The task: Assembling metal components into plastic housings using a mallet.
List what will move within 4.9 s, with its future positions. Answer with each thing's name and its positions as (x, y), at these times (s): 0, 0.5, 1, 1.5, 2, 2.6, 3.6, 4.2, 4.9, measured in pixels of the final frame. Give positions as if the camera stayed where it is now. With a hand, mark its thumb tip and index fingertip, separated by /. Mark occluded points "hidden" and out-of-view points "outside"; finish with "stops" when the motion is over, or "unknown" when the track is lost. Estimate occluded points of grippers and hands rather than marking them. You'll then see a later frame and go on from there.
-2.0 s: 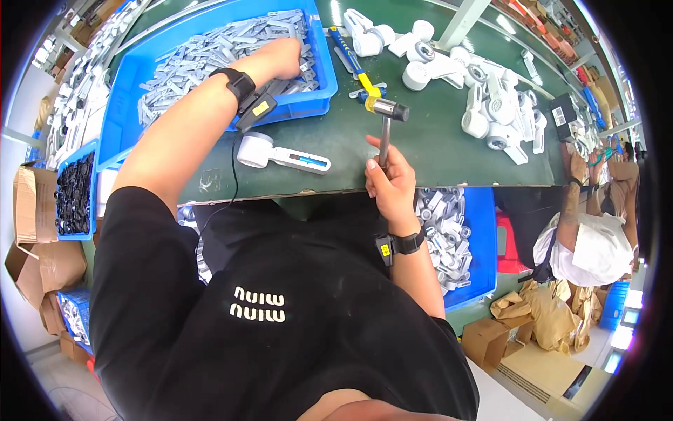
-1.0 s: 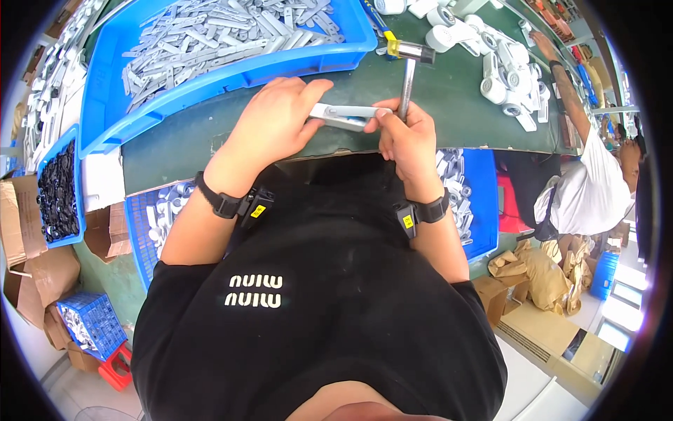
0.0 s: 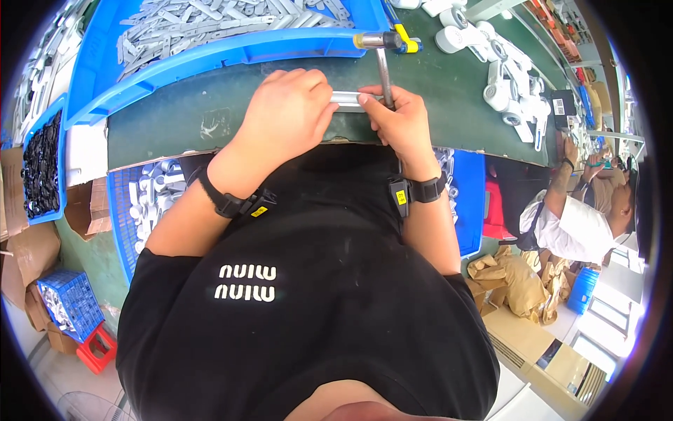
mallet with yellow and black head: (384, 74) (384, 74) (391, 118) (416, 109) (402, 114) (443, 108) (461, 121) (398, 108) (475, 71)
white plastic housing: (326, 101) (323, 99) (323, 101) (323, 99) (359, 96) (363, 96) (359, 96) (360, 99) (141, 227)
white plastic housing: (464, 39) (464, 39) (464, 39) (464, 39) (464, 39) (464, 39) (464, 39) (464, 39) (442, 66)
left hand: (329, 107)/(322, 100) (339, 110)/(339, 102) (337, 108)/(336, 105) (335, 108)/(343, 94) (327, 109)/(334, 102) (323, 106)/(336, 96) (330, 108)/(333, 91) (326, 109)/(330, 86) (130, 223)/(132, 226)
right hand: (360, 97)/(360, 96) (365, 99)/(366, 89) (405, 156)/(404, 121) (411, 143)/(413, 109) (405, 145)/(406, 111) (421, 144)/(429, 105) (426, 150)/(432, 113) (398, 143)/(400, 105) (454, 93)/(467, 79)

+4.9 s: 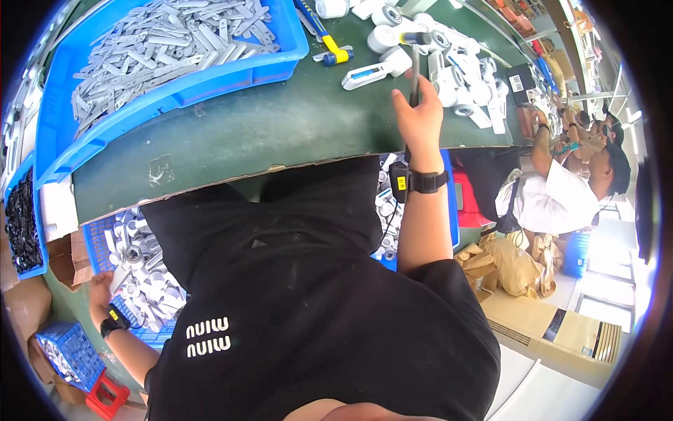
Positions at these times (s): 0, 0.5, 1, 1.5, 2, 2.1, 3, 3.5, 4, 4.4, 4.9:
mallet with yellow and black head: (415, 67) (382, 89) (366, 104) (339, 141) (296, 103) (301, 97) (333, 93) (327, 98) (332, 93) (331, 93) (336, 97)
white plastic housing: (381, 69) (371, 93) (375, 96) (278, 156) (242, 136) (239, 137) (230, 148) (235, 145) stops
gray metal strip: hidden hidden hidden hidden hidden hidden hidden hidden hidden (267, 23) (289, 131)
left hand: (111, 269)/(114, 272) (127, 262)/(123, 264) (226, 245)/(221, 243) (268, 196)/(271, 175) (269, 143)/(272, 128) (282, 146)/(283, 130) (285, 144)/(289, 119) (199, 26)/(197, 18) (252, 22)/(261, 17) (254, 25)/(257, 19) (260, 134)/(266, 129)
right hand: (396, 95)/(408, 78) (372, 121)/(370, 95) (345, 127)/(379, 110) (322, 162)/(321, 139) (292, 147)/(291, 125) (300, 146)/(294, 122) (314, 138)/(307, 121) (307, 139)/(304, 122) (311, 130)/(304, 121) (311, 130)/(304, 120) (319, 129)/(300, 125)

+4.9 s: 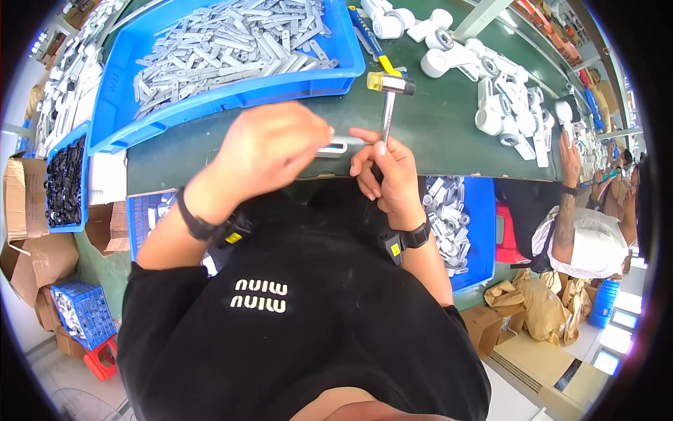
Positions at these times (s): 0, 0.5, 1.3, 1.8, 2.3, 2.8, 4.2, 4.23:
mallet with yellow and black head: (387, 114) (385, 101) (359, 108) (354, 112) (402, 153) (367, 154) stops
white plastic housing: (320, 149) (294, 145) (306, 146) (297, 146) (297, 146) (296, 146) (342, 140) (340, 140)
gray metal strip: (342, 140) (324, 136) (320, 141) (332, 142) (332, 143) (330, 142) stops
left hand: (315, 139)/(321, 135) (304, 152)/(297, 108) (303, 150)/(294, 142) (322, 153)/(321, 144) (317, 148)/(320, 144) (316, 147)/(318, 143) (301, 152)/(309, 144) (301, 152)/(309, 145)
right hand: (369, 142)/(352, 136) (357, 130)/(355, 129) (344, 140)/(348, 139) (342, 140)/(346, 140) (393, 183)/(396, 143) (387, 187)/(384, 151) (390, 188)/(390, 149) (384, 185)/(380, 148)

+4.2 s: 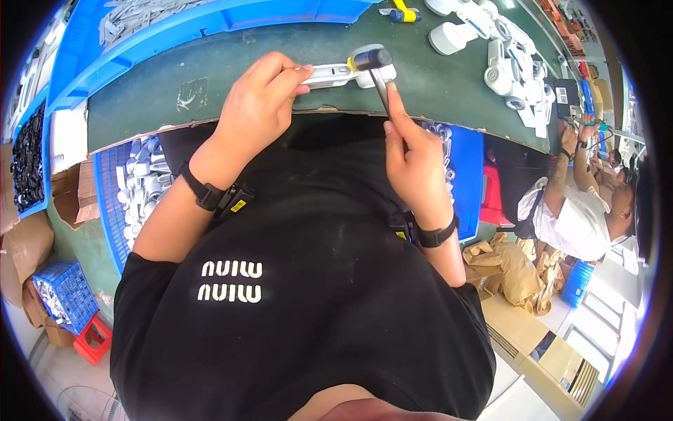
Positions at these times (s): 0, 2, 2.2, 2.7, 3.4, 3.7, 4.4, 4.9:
mallet with yellow and black head: (380, 86) (383, 61) (391, 60) (393, 61) (418, 67) (401, 40) (364, 23) (354, 24)
white plastic housing: hidden (299, 53) (299, 53) (299, 53) (299, 53) (315, 61) (293, 54) (302, 57)
gray metal strip: hidden hidden hidden hidden (373, 30) (334, 61) (305, 60) (314, 58)
left hand: (295, 83)/(307, 75) (348, 3)/outside outside outside (323, 17)/(340, 12) (308, 65)/(319, 46) (296, 70)/(288, 52) (296, 69)/(285, 57)
right hand: (393, 127)/(392, 85) (387, 93)/(391, 61) (383, 93)/(391, 63) (382, 91)/(384, 71) (388, 87)/(386, 69) (366, 64)/(362, 63) (340, 55)/(341, 60) (334, 53)/(342, 51)

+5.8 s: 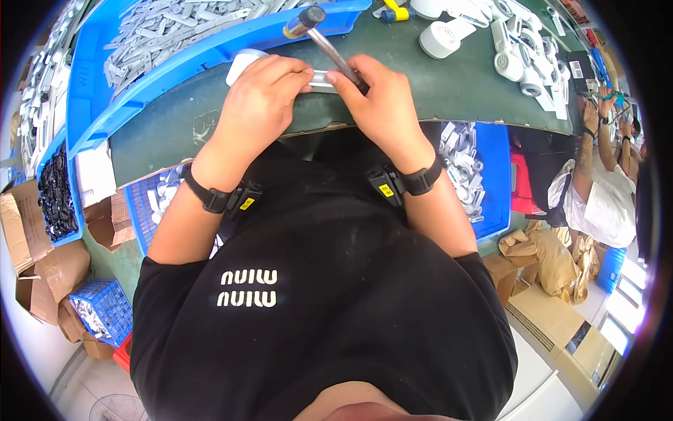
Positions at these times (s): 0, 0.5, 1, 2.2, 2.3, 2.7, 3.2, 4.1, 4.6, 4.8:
mallet with yellow and black head: (330, 51) (413, 92) (374, 85) (406, 46) (351, 69) (357, 51) (345, 69) (375, 62) (373, 64) (338, 76)
white plastic housing: (294, 76) (292, 75) (288, 76) (328, 64) (327, 65) (324, 65) (325, 68) (322, 69) stops
gray metal strip: (318, 78) (326, 78) (324, 77) (309, 67) (308, 68) (308, 67) (309, 69) (299, 73) (297, 74) (292, 76)
left hand: (301, 87)/(309, 78) (301, 82)/(308, 75) (303, 82)/(311, 72) (292, 80)/(294, 68) (291, 80)/(293, 68) (291, 80)/(293, 69) (294, 80)/(295, 69) (298, 82)/(290, 62) (298, 81)/(285, 53) (297, 83)/(277, 49)
right hand: (332, 80)/(346, 75) (406, 127)/(409, 83) (395, 124)/(389, 81) (401, 97)/(419, 50) (381, 103)/(380, 58) (371, 100)/(365, 54) (378, 96)/(371, 54) (376, 104)/(377, 57) (374, 116)/(369, 67) (363, 114)/(346, 72)

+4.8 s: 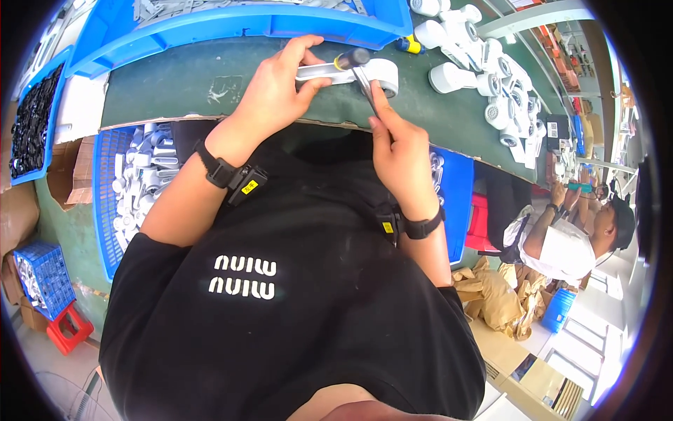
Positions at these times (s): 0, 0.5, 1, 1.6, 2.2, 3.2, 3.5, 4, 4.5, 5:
mallet with yellow and black head: (365, 85) (537, 158) (564, 261) (555, 277) (553, 288) (409, 89) (400, 84) (436, 84) (411, 87) (429, 92)
white plastic housing: (354, 74) (358, 72) (350, 71) (347, 70) (350, 71) (121, 203) hidden hidden hidden hidden
white plastic housing: (455, 78) (455, 78) (455, 78) hidden hidden (413, 84) (358, 78) (362, 73) (337, 82) (327, 83)
left hand: (325, 79)/(322, 44) (327, 78)/(323, 64) (314, 73)/(313, 63) (311, 74)/(312, 62) (315, 72)/(318, 59) (115, 203)/(115, 204) (146, 175)/(144, 179) (350, 110)/(360, 67) (326, 60)/(332, 47) outside
right hand: (375, 123)/(373, 84) (471, 177)/(463, 150) (537, 258)/(515, 257) (503, 253)/(491, 247) (474, 258)/(466, 244) (409, 106)/(416, 77) (389, 99)/(391, 69) (404, 92)/(398, 77) (380, 110)/(384, 85) (395, 105)/(392, 87)

